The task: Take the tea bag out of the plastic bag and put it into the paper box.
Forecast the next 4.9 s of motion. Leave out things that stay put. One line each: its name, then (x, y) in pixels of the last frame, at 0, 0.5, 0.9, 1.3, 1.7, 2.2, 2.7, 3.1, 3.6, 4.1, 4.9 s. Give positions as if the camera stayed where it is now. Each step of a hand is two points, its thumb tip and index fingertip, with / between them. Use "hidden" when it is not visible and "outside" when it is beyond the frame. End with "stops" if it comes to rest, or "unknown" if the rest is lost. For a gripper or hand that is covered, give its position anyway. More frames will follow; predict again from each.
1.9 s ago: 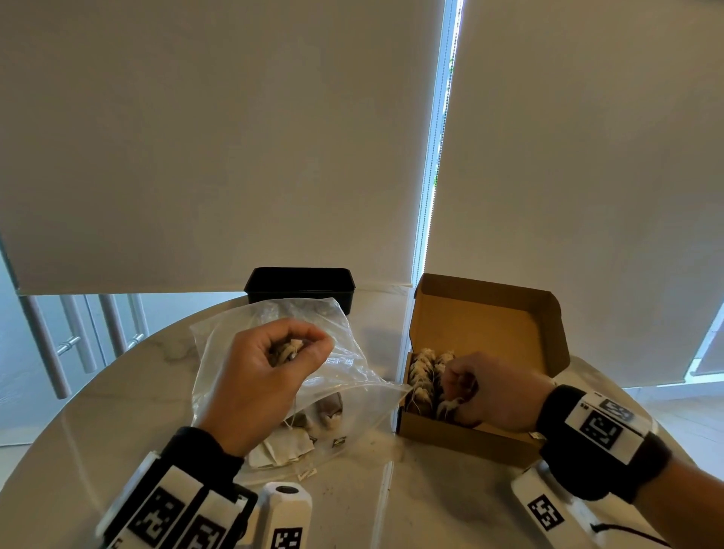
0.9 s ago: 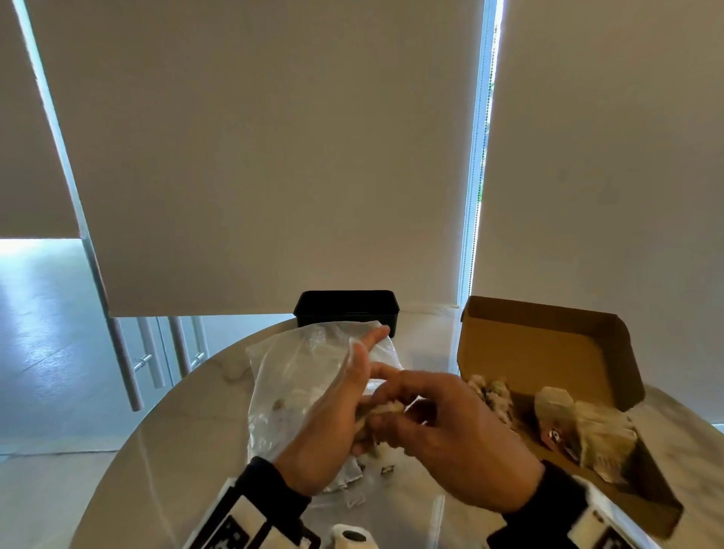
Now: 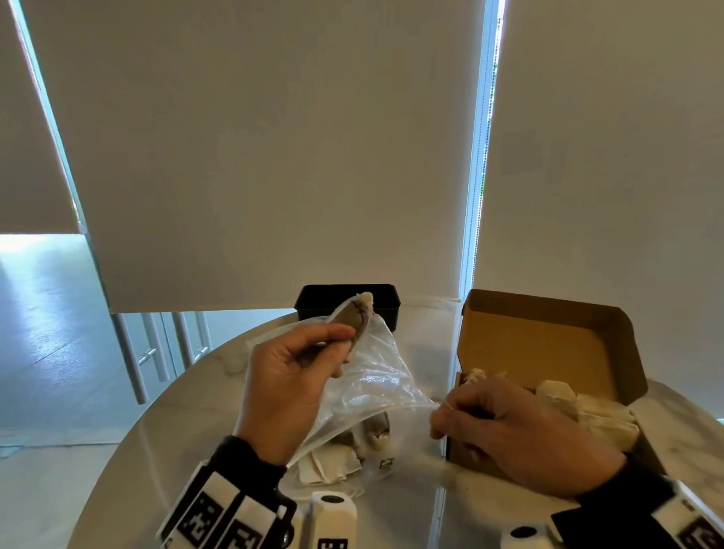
clear plastic bag: (348, 396) (348, 396) (348, 396) (348, 396) (348, 396) (348, 396) (348, 396) (348, 396) (348, 396) (348, 396) (313, 388)
brown tea bag with string: (354, 318) (367, 341) (389, 351) (429, 361) (533, 395) (530, 398) (523, 394) (524, 397) (522, 395) (521, 394) (516, 393)
left hand: (345, 346)/(354, 332) (363, 365)/(371, 356) (387, 377)/(396, 368) (402, 388)/(409, 381) (390, 379)/(397, 374) (392, 380)/(397, 377) (392, 380)/(398, 378) (393, 382)/(398, 377) (395, 385)/(402, 378) (382, 384)/(391, 367) (363, 418)/(354, 395)
right hand: (427, 411)/(424, 436) (425, 344)/(407, 342) (401, 353)/(402, 351) (435, 344)/(427, 323) (527, 376)/(527, 370) (526, 393)/(524, 385) (524, 390)/(520, 387) (527, 387)/(523, 384) (525, 384)/(521, 376) (521, 390)/(518, 370) (374, 473)/(350, 430)

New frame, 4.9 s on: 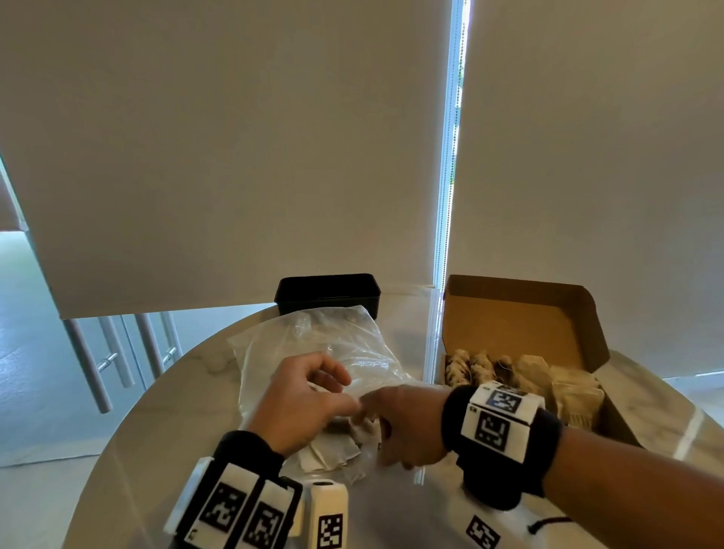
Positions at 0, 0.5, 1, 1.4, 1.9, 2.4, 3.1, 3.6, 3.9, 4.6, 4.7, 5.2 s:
clear plastic bag: (325, 379) (317, 375) (313, 381) (334, 379) (334, 379) (334, 379) (334, 379) (334, 379) (334, 379) (339, 369) stops
brown tea bag with string: hidden (337, 423) (355, 385) (369, 342) (362, 340) (383, 365) (397, 367) (411, 370) (423, 370) (519, 375) (512, 376) (510, 381)
left hand: (364, 405)/(353, 383) (315, 388)/(348, 363) (338, 359)/(359, 345) (380, 355)/(380, 345) (362, 359)/(371, 346) (368, 372)/(374, 359) (395, 387)/(378, 381) (407, 392)/(395, 389) (415, 402)/(425, 390) (394, 393)/(388, 399) (392, 391)/(389, 391) (390, 387)/(385, 376)
right hand: (375, 456)/(347, 418) (339, 443)/(349, 432) (357, 385)/(362, 396) (355, 397)/(361, 353) (390, 372)/(385, 372) (438, 306)/(431, 298) (416, 347)/(406, 333) (413, 349)/(407, 349) (418, 345)/(416, 349) (509, 363)/(507, 361) (508, 366)/(504, 362) (517, 374)/(507, 369)

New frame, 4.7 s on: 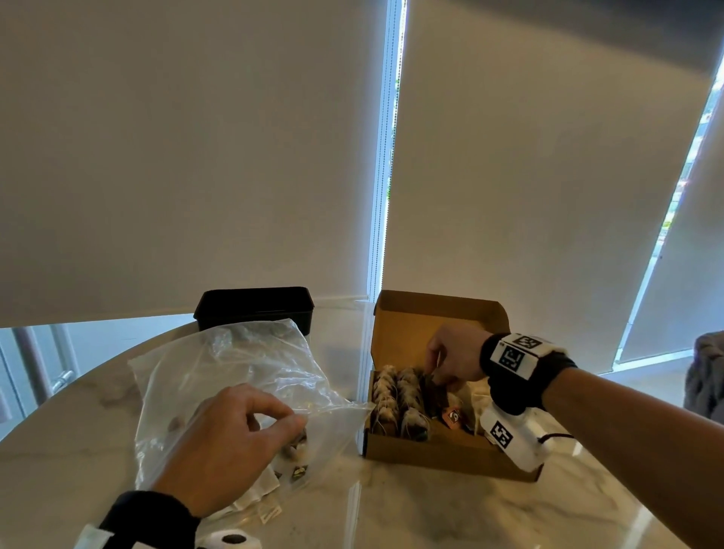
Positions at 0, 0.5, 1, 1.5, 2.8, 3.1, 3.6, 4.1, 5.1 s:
clear plastic bag: (242, 396) (243, 394) (248, 391) (249, 389) (242, 394) (227, 399) (221, 396) (219, 389) (230, 414)
brown tea bag with string: (287, 437) (287, 437) (287, 437) (287, 437) (287, 437) (287, 437) (287, 437) (301, 427) (334, 405)
flat cream tea bag: hidden hidden hidden hidden hidden hidden hidden (228, 418) (306, 404)
left hand: (310, 415)/(306, 416) (305, 413)/(304, 400) (305, 415)/(306, 402) (312, 416)/(304, 406) (304, 419)/(289, 429) (290, 418)/(267, 442) (227, 426)/(255, 367) (209, 424)/(234, 334) (327, 405)/(320, 361)
right hand: (431, 380)/(427, 377) (440, 387)/(430, 383) (435, 386)/(428, 366) (440, 389)/(421, 398) (412, 367)/(426, 361) (306, 478)/(305, 469) (302, 433)/(270, 401) (269, 461)/(269, 454) (315, 415)/(313, 402)

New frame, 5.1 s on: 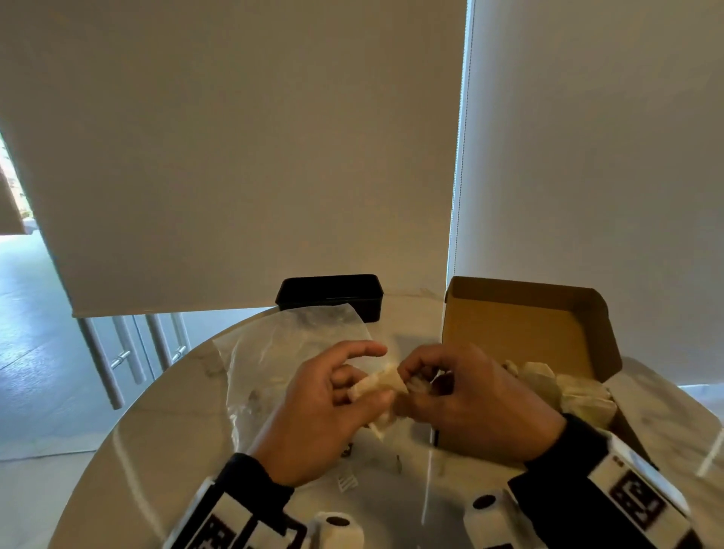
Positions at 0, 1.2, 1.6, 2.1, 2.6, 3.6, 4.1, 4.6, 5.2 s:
brown tea bag with string: (405, 391) (339, 323) (346, 332) (384, 365) (507, 358) (513, 386) (516, 384) (517, 395) (517, 395)
flat cream tea bag: (377, 388) (314, 327) (321, 330) (362, 353) (382, 377) (378, 382) (380, 383) (388, 385) (397, 399)
left hand: (398, 391)/(390, 346) (337, 344)/(348, 339) (352, 342)/(352, 344) (393, 371)/(393, 376) (391, 379)/(394, 380) (388, 387)/(393, 380) (390, 392)/(395, 384) (383, 391)/(401, 379) (403, 399)/(408, 387)
right hand: (386, 399)/(384, 387) (391, 434)/(394, 441) (358, 417)/(356, 422) (393, 367)/(402, 373) (506, 353)/(498, 337) (521, 396)/(507, 376) (520, 388)/(511, 366) (467, 343)/(471, 337) (403, 393)/(400, 394)

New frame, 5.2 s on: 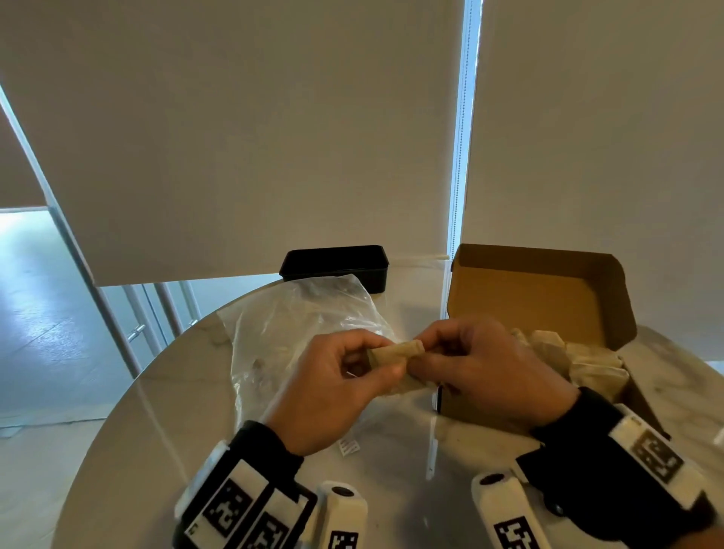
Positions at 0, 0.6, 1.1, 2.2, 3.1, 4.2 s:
clear plastic bag: (303, 345) (303, 345) (303, 345) (341, 362) (339, 362) (306, 337)
flat cream tea bag: (397, 364) (438, 337) (607, 375) (589, 385) (599, 387) hidden
left hand: (403, 364)/(408, 353) (351, 360)/(344, 355) (340, 383)/(365, 371) (280, 368)/(323, 304) (280, 352)/(318, 318) (279, 356)/(284, 274)
right hand: (403, 359)/(400, 361) (453, 333)/(453, 341) (602, 355)/(617, 361) (590, 397)/(569, 355) (560, 369)/(570, 330) (310, 359)/(300, 358)

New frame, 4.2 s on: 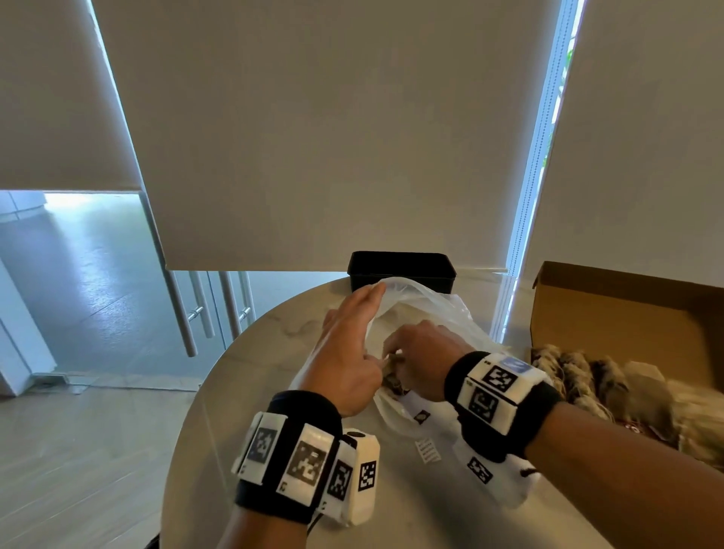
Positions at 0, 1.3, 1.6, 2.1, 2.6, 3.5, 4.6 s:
flat cream tea bag: hidden (515, 339) (546, 323) (518, 359) (721, 424) (702, 426) hidden
flat cream tea bag: hidden (464, 346) (453, 332) (477, 332) (466, 333) (475, 338) (507, 349)
left hand: (371, 354)/(383, 275) (477, 357)/(479, 333) (448, 341)/(466, 290) (500, 350)/(511, 359) (466, 351)/(494, 342) (474, 354)/(504, 343) (487, 391)/(522, 407)
right hand: (392, 361)/(380, 359) (522, 338)/(515, 345) (550, 324)/(540, 330) (520, 355)/(513, 360) (716, 404)/outside (702, 434)/(690, 398) (535, 347)/(508, 340)

